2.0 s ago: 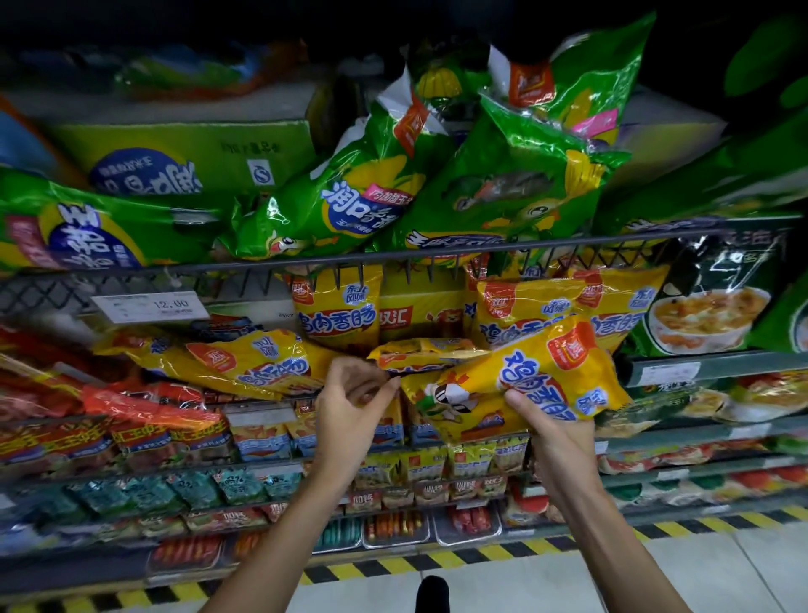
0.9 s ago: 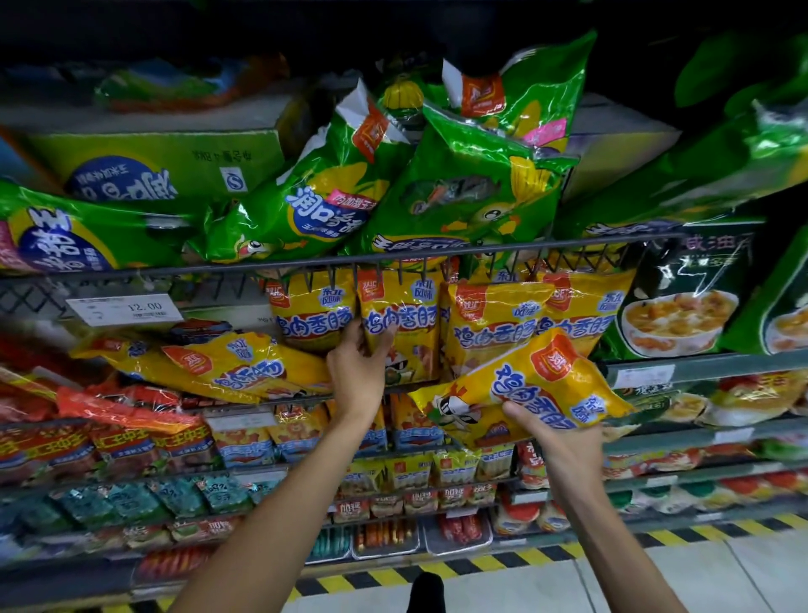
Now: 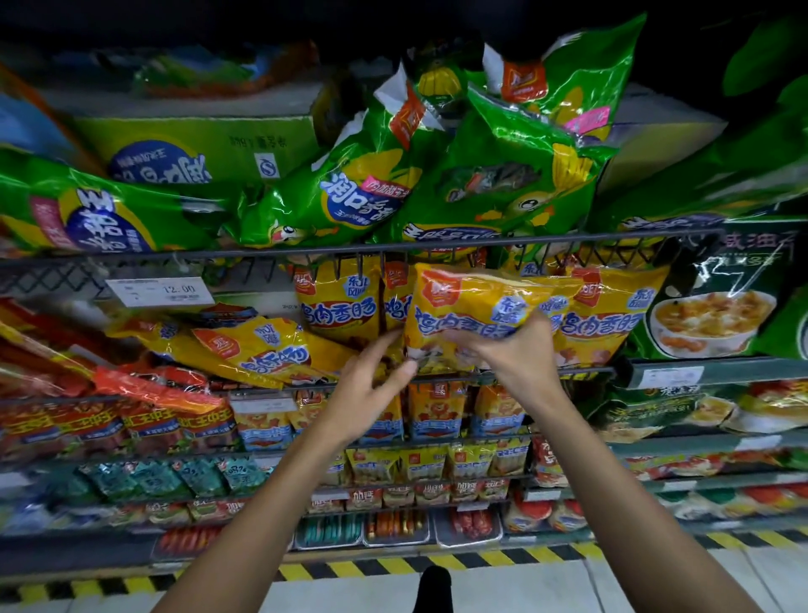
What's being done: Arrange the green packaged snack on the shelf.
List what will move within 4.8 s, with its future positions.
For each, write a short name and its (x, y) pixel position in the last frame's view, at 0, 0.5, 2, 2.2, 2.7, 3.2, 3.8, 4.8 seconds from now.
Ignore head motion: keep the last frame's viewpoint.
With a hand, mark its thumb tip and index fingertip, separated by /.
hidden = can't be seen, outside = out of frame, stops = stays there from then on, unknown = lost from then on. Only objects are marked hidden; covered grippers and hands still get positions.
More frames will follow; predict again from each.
yellow sausage pack: (470, 316) (436, 325) (424, 323) stops
yellow sausage pack: (269, 353) (269, 353) (269, 353) (269, 353) (282, 351) (289, 350) (319, 337) (346, 328)
left hand: (416, 361)/(409, 328) (415, 361)/(393, 336) (396, 389)/(399, 342) (345, 412)/(351, 372) (271, 420)/(257, 372) (277, 422)/(250, 369) (289, 396)/(264, 347) (317, 388)/(297, 337)
right hand: (449, 329)/(503, 330) (426, 340)/(473, 319) (427, 395)/(452, 340) (410, 402)/(427, 347) (315, 374)/(329, 328) (307, 366)/(326, 326) (326, 358)/(353, 329) (362, 350)/(382, 333)

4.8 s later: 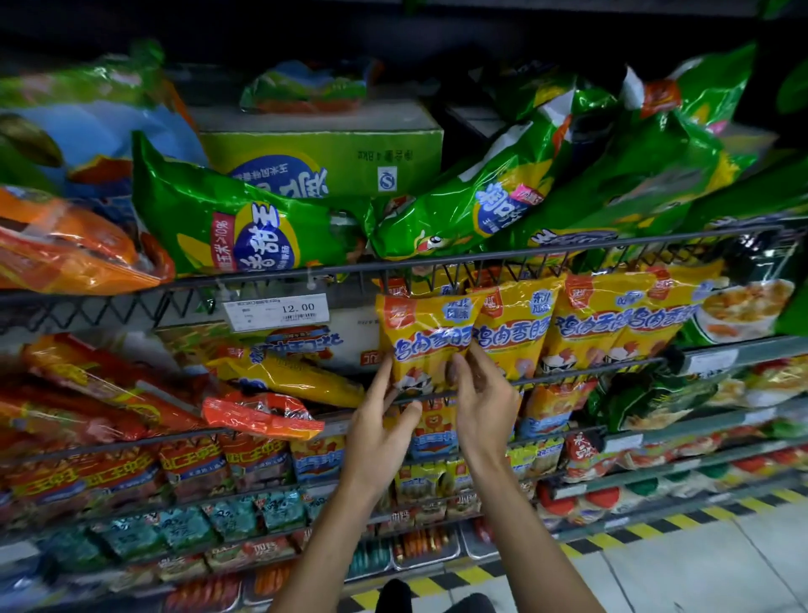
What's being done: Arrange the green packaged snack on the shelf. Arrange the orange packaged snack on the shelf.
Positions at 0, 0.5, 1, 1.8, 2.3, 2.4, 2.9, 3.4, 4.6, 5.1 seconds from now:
yellow sausage pack: (284, 375) (284, 375) (284, 375) (284, 375) (284, 375) (284, 375) (263, 365) (276, 359) (324, 352) (337, 343)
left hand: (419, 401)/(392, 351) (424, 398)/(398, 352) (420, 397)/(419, 340) (417, 374)/(414, 315) (267, 447)/(258, 396) (245, 436)/(245, 394) (200, 379)/(234, 377) (230, 368)/(231, 357) (289, 342)/(287, 326) (305, 358)/(305, 350)
right hand: (458, 358)/(470, 340) (463, 360)/(474, 343) (452, 374)/(459, 333) (435, 340)/(468, 285) (390, 413)/(387, 368) (343, 423)/(338, 375) (302, 393)/(298, 348) (325, 383)/(323, 353) (344, 406)/(361, 360) (344, 401)/(377, 358)

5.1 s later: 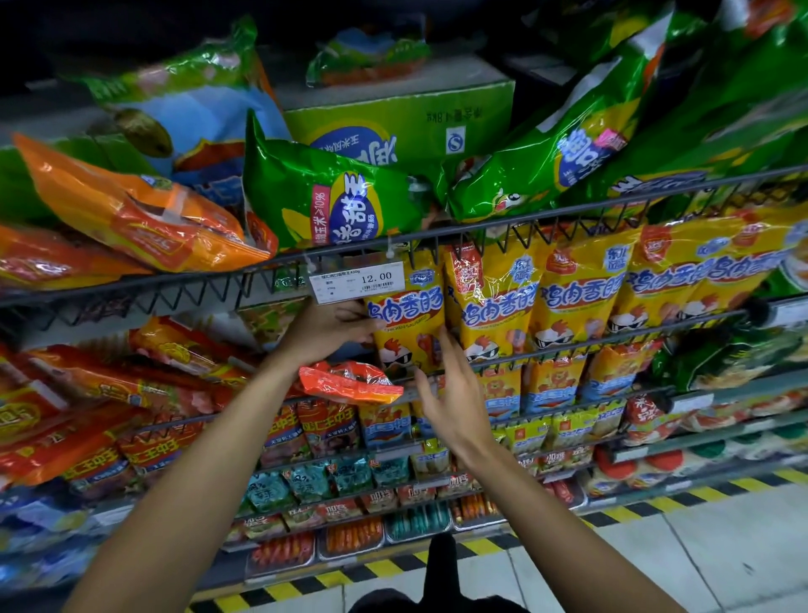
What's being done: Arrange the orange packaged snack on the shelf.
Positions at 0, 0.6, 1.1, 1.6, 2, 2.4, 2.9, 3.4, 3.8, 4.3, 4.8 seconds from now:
orange sausage pack: (351, 382) (351, 382) (351, 382) (351, 382) (351, 382) (351, 382) (346, 366) (308, 355) (317, 358) (270, 385) (283, 403)
left hand: (376, 329)/(374, 321) (390, 349)/(386, 354) (387, 348)/(375, 350) (381, 327)/(378, 335) (341, 331)/(354, 334) (283, 396)/(299, 359) (303, 379)/(299, 342) (294, 375)/(289, 347) (290, 376)/(285, 349) (219, 430)/(211, 420) (235, 452)/(242, 430)
right hand: (416, 367)/(443, 325) (407, 377)/(447, 328) (407, 373)/(447, 322) (403, 388)/(426, 332) (412, 387)/(419, 334) (387, 419)/(388, 361) (354, 384)/(365, 345) (336, 353)/(352, 329) (329, 387)/(354, 374) (327, 413)/(369, 376) (323, 412)/(339, 398)

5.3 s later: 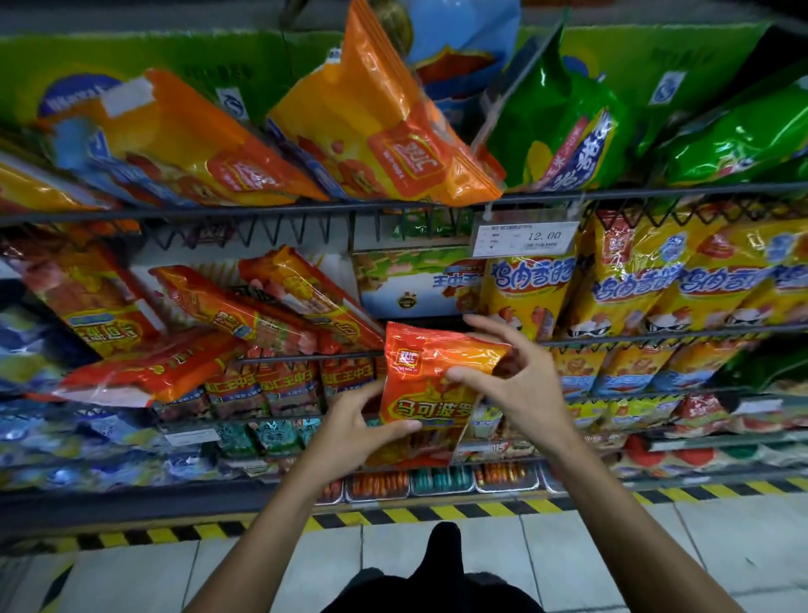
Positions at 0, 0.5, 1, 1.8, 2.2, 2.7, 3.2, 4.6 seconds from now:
orange sausage pack: (433, 389) (455, 346) (452, 311) (441, 282) (444, 281) (437, 281) stops
orange sausage pack: (312, 297) (312, 297) (312, 297) (312, 297) (312, 297) (312, 297) (308, 299) (372, 410)
left hand: (419, 420)/(416, 382) (427, 359)/(425, 308) (413, 332)/(414, 305) (410, 297)/(397, 268) (437, 342)/(434, 286) (382, 366)/(389, 329) (302, 378)/(301, 335) (324, 401)/(334, 351)
right hand: (452, 374)/(466, 318) (453, 362)/(466, 319) (467, 332)/(486, 342) (479, 306)/(494, 270) (454, 345)/(469, 298) (445, 370)/(446, 328) (332, 338)/(344, 285) (402, 410)/(385, 361)

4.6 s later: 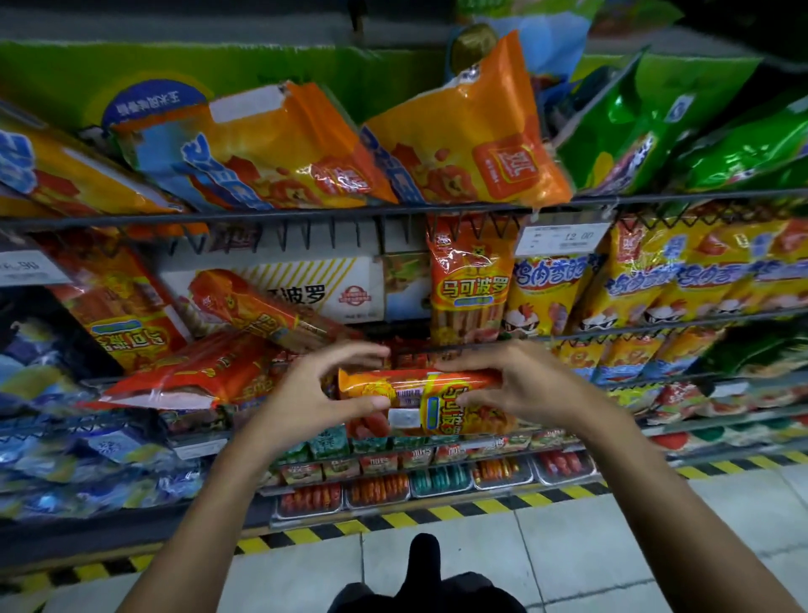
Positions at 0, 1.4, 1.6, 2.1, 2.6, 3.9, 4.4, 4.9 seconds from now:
orange sausage pack: (423, 402) (401, 333) (413, 296) (416, 292) (407, 303) (393, 282) stops
left hand: (382, 394)/(385, 347) (384, 375)/(375, 341) (390, 335)/(382, 301) (384, 323)/(380, 292) (380, 325)/(382, 308) (371, 359)/(374, 315) (312, 406)/(292, 350) (288, 406)/(255, 343)
right hand: (453, 400)/(432, 355) (430, 356)/(424, 334) (436, 321)/(432, 307) (439, 317)/(437, 311) (440, 313)/(445, 296) (419, 326)/(428, 283) (317, 360)/(318, 306) (288, 336)/(298, 298)

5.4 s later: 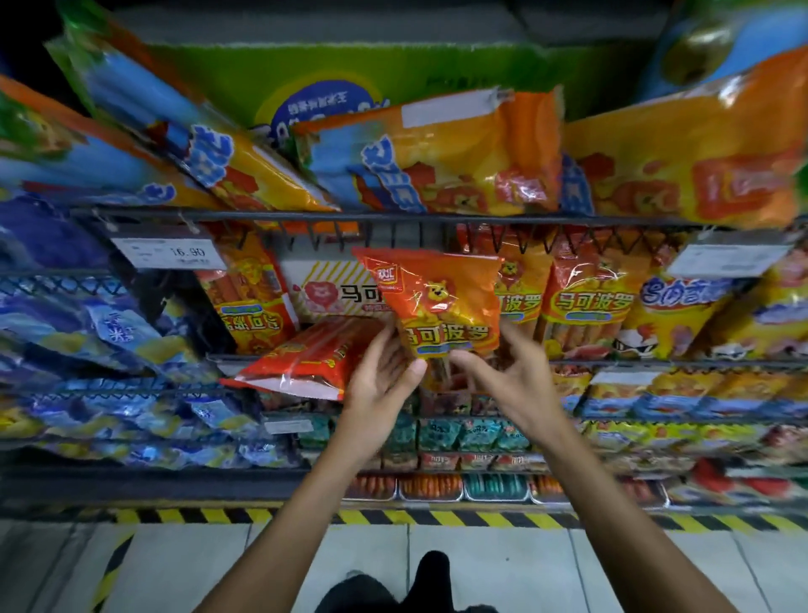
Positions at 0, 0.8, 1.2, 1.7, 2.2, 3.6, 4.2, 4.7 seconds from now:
orange sausage pack: (439, 316) (460, 356) (462, 327) (437, 301) (422, 311) (416, 289) stops
orange sausage pack: (309, 360) (309, 360) (309, 360) (309, 360) (309, 360) (309, 360) (306, 362) (320, 325)
left hand: (424, 367)/(403, 320) (441, 388)/(429, 351) (436, 352)/(427, 325) (421, 327)/(407, 291) (408, 334)/(384, 298) (367, 435)/(377, 398) (284, 389)/(279, 335) (284, 345)/(295, 308)
right hand: (455, 352)/(464, 311) (469, 386)/(466, 348) (460, 356)/(490, 351) (436, 329)/(449, 298) (465, 344)/(465, 316) (423, 377)/(429, 334) (351, 389)/(333, 335) (340, 347)/(330, 350)

